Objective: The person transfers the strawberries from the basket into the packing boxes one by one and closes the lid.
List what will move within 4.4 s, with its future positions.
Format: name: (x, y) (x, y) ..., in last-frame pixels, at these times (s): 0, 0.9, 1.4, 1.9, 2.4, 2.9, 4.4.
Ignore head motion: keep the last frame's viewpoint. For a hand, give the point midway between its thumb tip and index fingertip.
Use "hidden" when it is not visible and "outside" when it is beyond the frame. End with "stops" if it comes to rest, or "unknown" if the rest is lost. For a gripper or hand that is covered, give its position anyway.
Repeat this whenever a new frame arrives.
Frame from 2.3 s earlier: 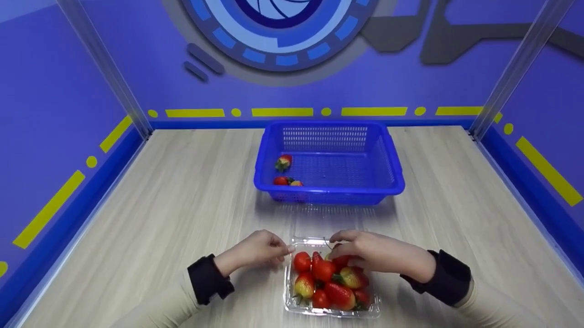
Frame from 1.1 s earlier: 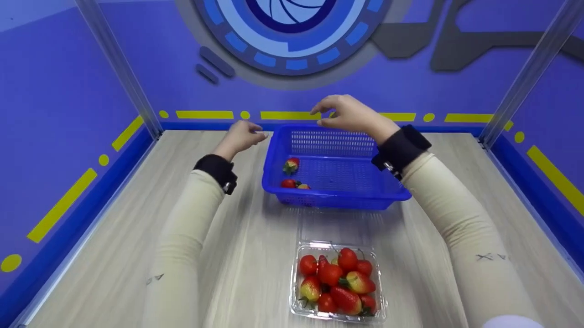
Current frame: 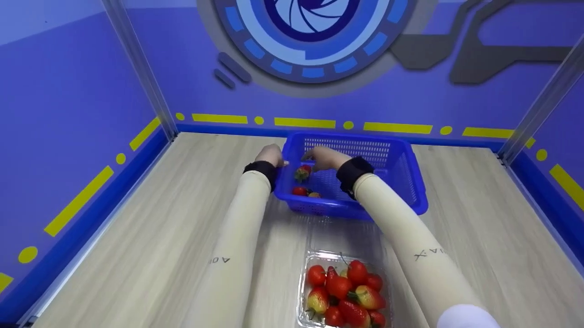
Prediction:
large red-yellow leafy strawberry: (303, 173) (305, 173) (313, 172) (334, 157) (364, 166) (362, 234) (319, 278)
left hand: (287, 166) (288, 165) (287, 166) (282, 168) (288, 150) (303, 251) (307, 269)
right hand: (311, 169) (309, 182) (316, 177) (333, 162) (362, 173) (359, 240) (315, 283)

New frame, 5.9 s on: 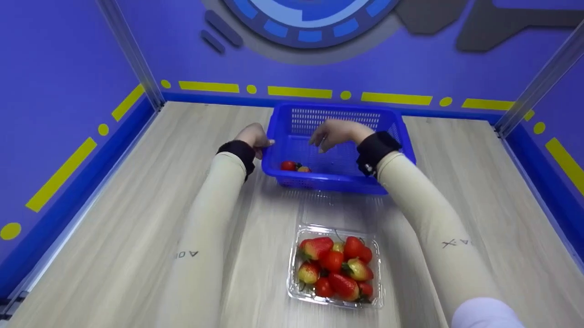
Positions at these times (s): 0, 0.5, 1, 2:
right hand: (319, 152) (310, 168) (308, 175) (313, 176)

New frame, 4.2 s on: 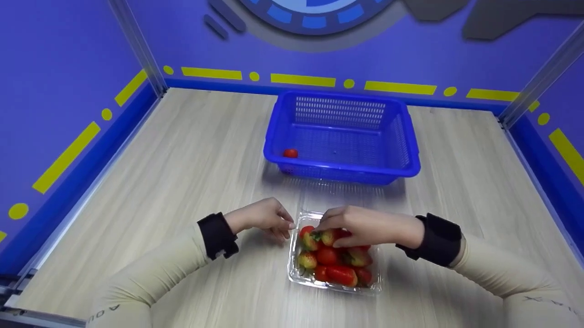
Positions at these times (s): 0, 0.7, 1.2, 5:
left hand: (296, 230) (299, 227) (282, 159) (278, 128)
right hand: (329, 242) (327, 234) (330, 176) (296, 157)

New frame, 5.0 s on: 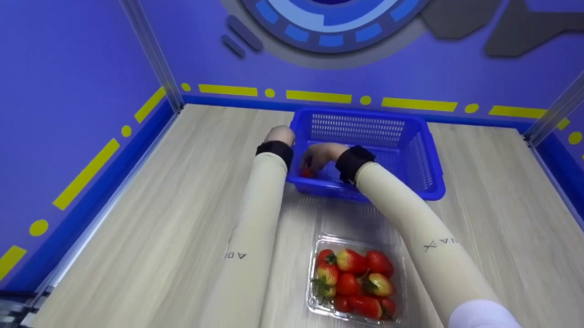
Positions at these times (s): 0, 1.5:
small round red strawberry: (307, 171) (350, 133)
left hand: (293, 145) (291, 128)
right hand: (313, 176) (352, 137)

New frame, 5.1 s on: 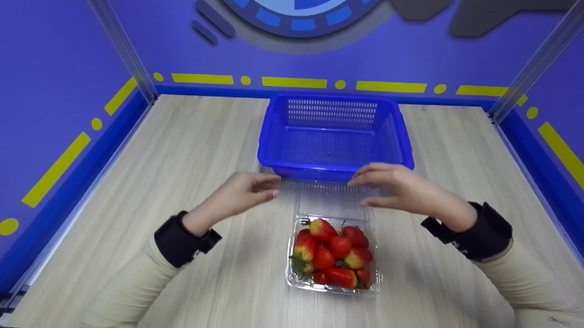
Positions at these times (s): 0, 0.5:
left hand: (283, 190) (273, 132)
right hand: (357, 200) (335, 148)

